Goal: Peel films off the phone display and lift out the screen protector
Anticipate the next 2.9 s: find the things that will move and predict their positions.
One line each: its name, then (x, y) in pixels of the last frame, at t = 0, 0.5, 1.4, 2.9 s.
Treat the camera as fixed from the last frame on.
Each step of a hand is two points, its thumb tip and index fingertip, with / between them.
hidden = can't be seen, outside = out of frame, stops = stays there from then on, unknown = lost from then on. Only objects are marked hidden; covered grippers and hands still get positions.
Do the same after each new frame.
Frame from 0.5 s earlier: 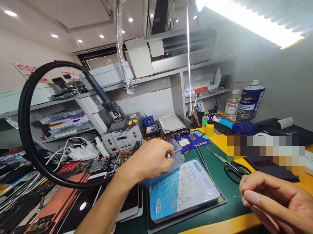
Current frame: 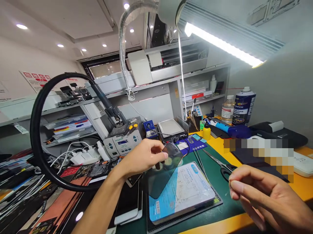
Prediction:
tinted glass screen protector: (165, 169) (164, 173) (144, 169) (163, 168)
left hand: (171, 156)/(166, 160) (169, 151)/(165, 156) (146, 151)/(144, 157) unknown

